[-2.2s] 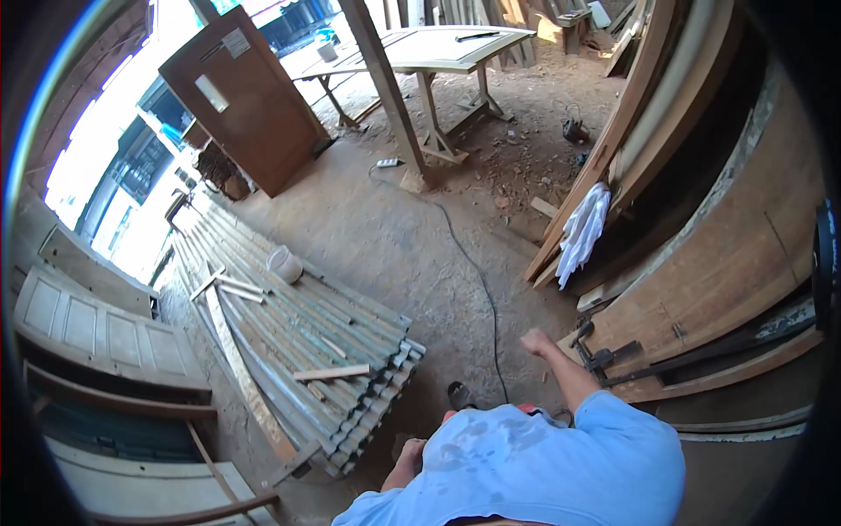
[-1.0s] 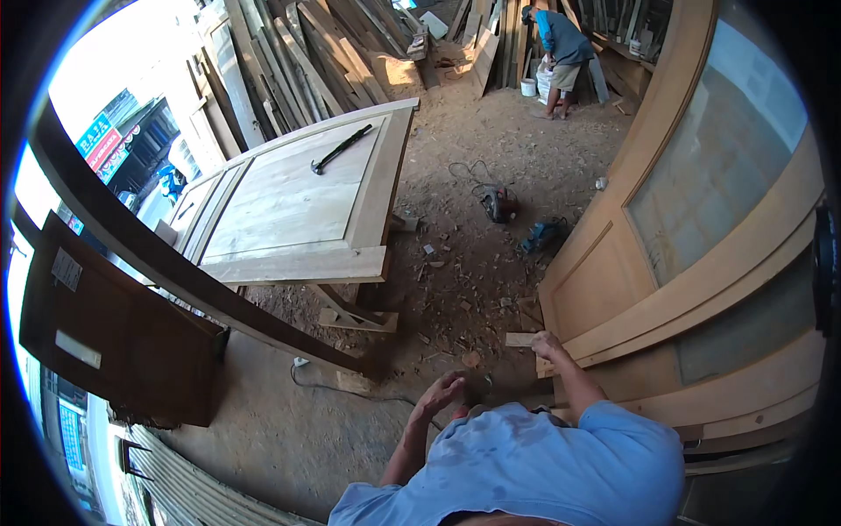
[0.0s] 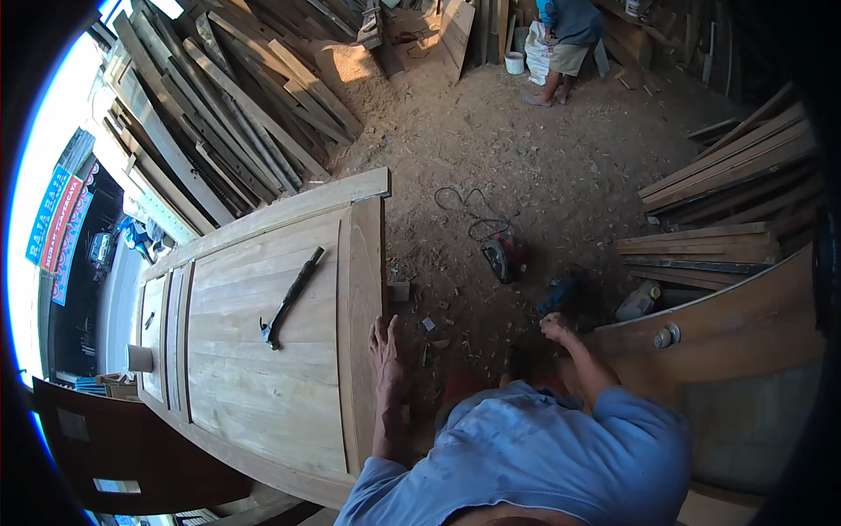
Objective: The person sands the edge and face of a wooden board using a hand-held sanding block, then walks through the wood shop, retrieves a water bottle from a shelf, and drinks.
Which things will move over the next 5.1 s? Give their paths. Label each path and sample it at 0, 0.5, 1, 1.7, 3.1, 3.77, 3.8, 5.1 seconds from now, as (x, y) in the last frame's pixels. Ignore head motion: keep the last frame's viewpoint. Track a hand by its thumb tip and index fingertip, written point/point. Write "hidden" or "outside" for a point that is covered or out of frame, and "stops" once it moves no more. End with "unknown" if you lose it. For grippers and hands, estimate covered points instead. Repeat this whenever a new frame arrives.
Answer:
wooden sanding block: hidden hidden hidden (370, 22) (370, 22) (372, 25) (370, 25) outside
left hand: (418, 346)/(394, 318) (406, 224)/(389, 204) (413, 160)/(403, 146) (426, 163)/(426, 169) (384, 43)/(375, 43) (375, 38)/(365, 40) (374, 38)/(363, 40) outside/(405, 2)
right hand: (540, 322)/(541, 328) (517, 246)/(520, 254) (525, 236)/(530, 240) (496, 105)/(499, 110) (463, 46)/(466, 49) (454, 48)/(456, 49) (451, 47)/(453, 48) outside

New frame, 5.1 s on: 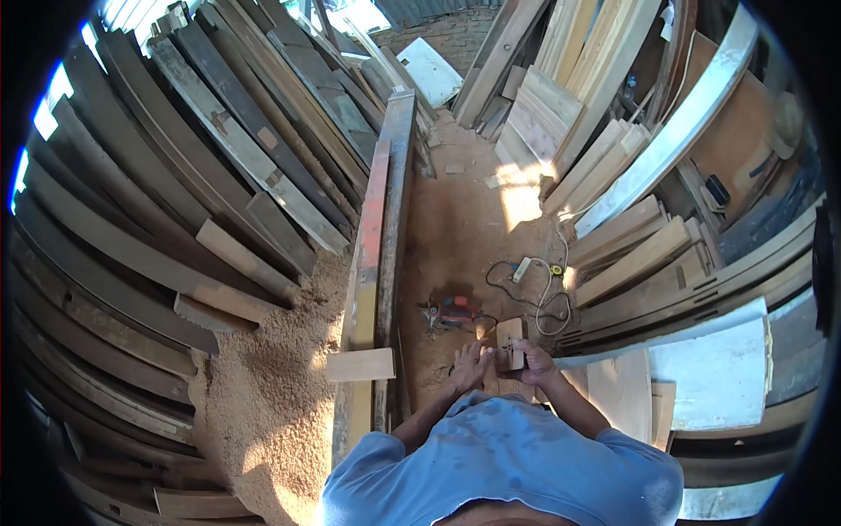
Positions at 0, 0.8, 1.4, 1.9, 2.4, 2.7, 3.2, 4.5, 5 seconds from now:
wooden sanding block: (510, 345) (465, 232) (381, 270) (358, 369) (357, 372) (358, 389) outside outside outside
wide glued wooden board with dark spots: (611, 394) (611, 394) (611, 394) (611, 394) (621, 488) (624, 498) outside outside outside
left hand: (491, 351)/(485, 337) (430, 291)/(415, 290) (476, 359)/(475, 383) (636, 446)/(661, 451) (631, 432)/(642, 432) (620, 434)/(629, 433) (602, 448)/(612, 443) outside outside
right hand: (517, 339)/(502, 340) (466, 237)/(468, 246) (396, 281)/(374, 273) (372, 371)/(338, 354) (368, 366)/(332, 354) (368, 383)/(335, 375) outside outside outside

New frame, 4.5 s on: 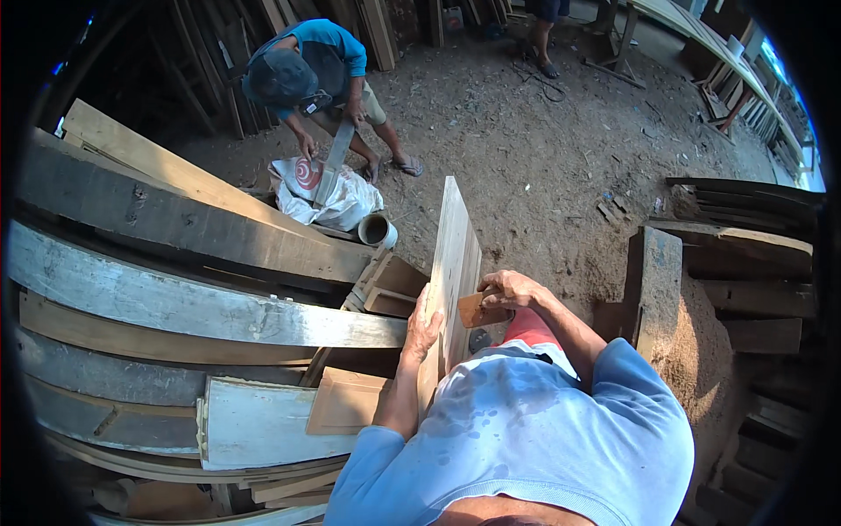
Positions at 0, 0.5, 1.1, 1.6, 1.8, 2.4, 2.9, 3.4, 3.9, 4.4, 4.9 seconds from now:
wooden sanding block: (482, 309) (450, 291) (462, 275) (484, 213) (491, 195) (507, 220) (499, 246) (549, 235) (531, 245) (541, 279) (467, 264)
wide glued wooden board with dark spots: (451, 283) (458, 287) (462, 296) (470, 281) (471, 297) (486, 295) (488, 300) (480, 311) (477, 297) (471, 302) (461, 275)
left hand: (440, 311)/(427, 286) (432, 295)/(455, 290) (451, 284)/(467, 288) (474, 279)/(464, 254) (479, 285)/(467, 259) (502, 259)/(486, 238) (505, 263)/(488, 241) (498, 257)/(482, 235) (482, 268)/(469, 254) (475, 325)/(461, 318) (469, 328)/(460, 327)
right hand: (488, 304)/(483, 289) (464, 270)/(449, 266) (472, 254)/(456, 259) (477, 209)/(492, 203) (485, 186)/(497, 184) (503, 206)/(499, 217) (493, 234)/(488, 246) (543, 223)/(545, 234) (523, 234)/(527, 246) (533, 279)/(539, 279) (475, 290)/(473, 266)

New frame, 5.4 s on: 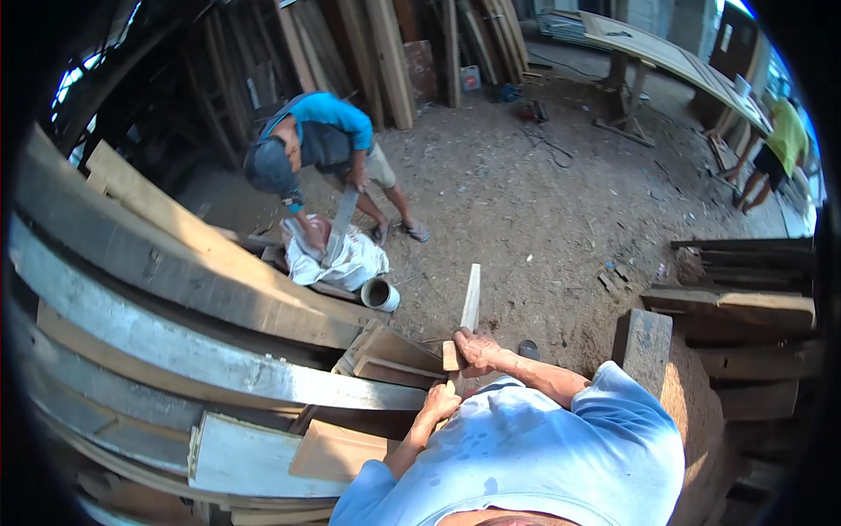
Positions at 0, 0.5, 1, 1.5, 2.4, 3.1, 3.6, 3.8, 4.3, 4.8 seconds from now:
wooden sanding block: (452, 355) (436, 342) (402, 329) (381, 324) (406, 438) (402, 476) (369, 513) (352, 524) outside outside
wide glued wooden board with dark spots: (463, 345) (425, 412) (400, 432) (303, 482) stops
left hand: (460, 398)/(448, 394) (437, 388)/(428, 382) (456, 428)/(437, 431) (528, 429)/(536, 428) outside outside outside outside outside outside
right hand: (466, 374)/(461, 341) (452, 356)/(442, 328) (417, 339)/(397, 317) (397, 331)/(373, 313) (417, 447)/(396, 436) (409, 485)/(395, 473) (377, 522)/(373, 512) outside/(358, 523) outside/(344, 525) outside

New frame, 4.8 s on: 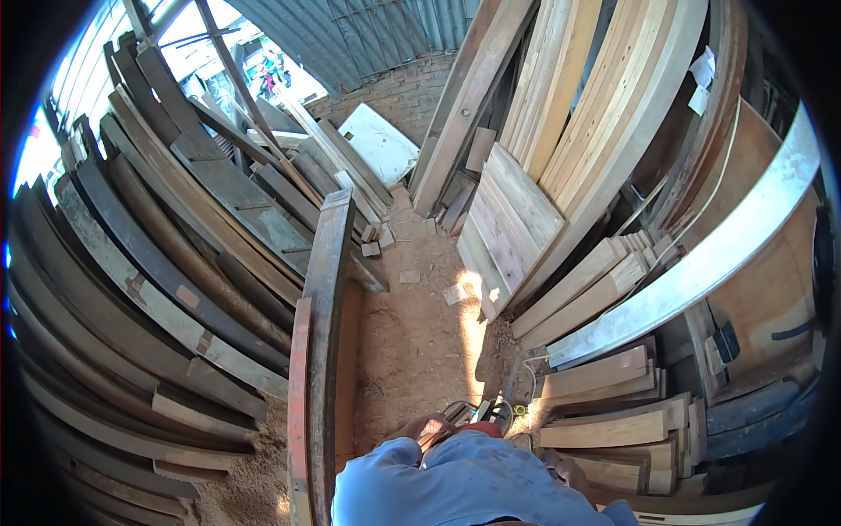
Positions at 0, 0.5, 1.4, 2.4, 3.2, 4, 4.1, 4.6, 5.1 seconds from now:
wooden sanding block: (529, 474) (530, 464) (502, 518) (615, 496) (648, 475) stops
small flat rectangular wood piece: (456, 416) (484, 380) (673, 452) (686, 454) stops
left hand: (449, 426)/(449, 422) (486, 385)/(487, 383) (654, 450)/(685, 447) (494, 430)/(501, 419) (496, 428)/(492, 418) (470, 415)/(466, 413) (476, 411)/(472, 409) (478, 309)/(477, 313) (518, 220)/(514, 202)
right hand: (544, 442)/(547, 443) (536, 461)/(548, 463) (499, 514)/(489, 517) (616, 492)/(614, 485) (630, 469)/(626, 468) (545, 504)/(546, 506) (548, 503)/(549, 506) (551, 372)/(548, 379) (585, 321)/(579, 326)

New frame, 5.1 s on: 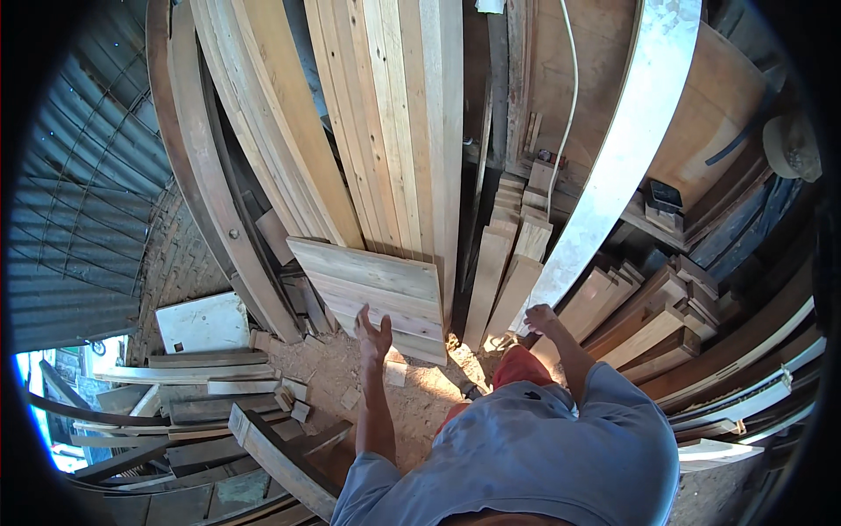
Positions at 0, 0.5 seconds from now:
left hand: (387, 318)/(364, 304) (423, 124)/(377, 85)
right hand: (527, 311)/(526, 318) (458, 184)/(460, 183)

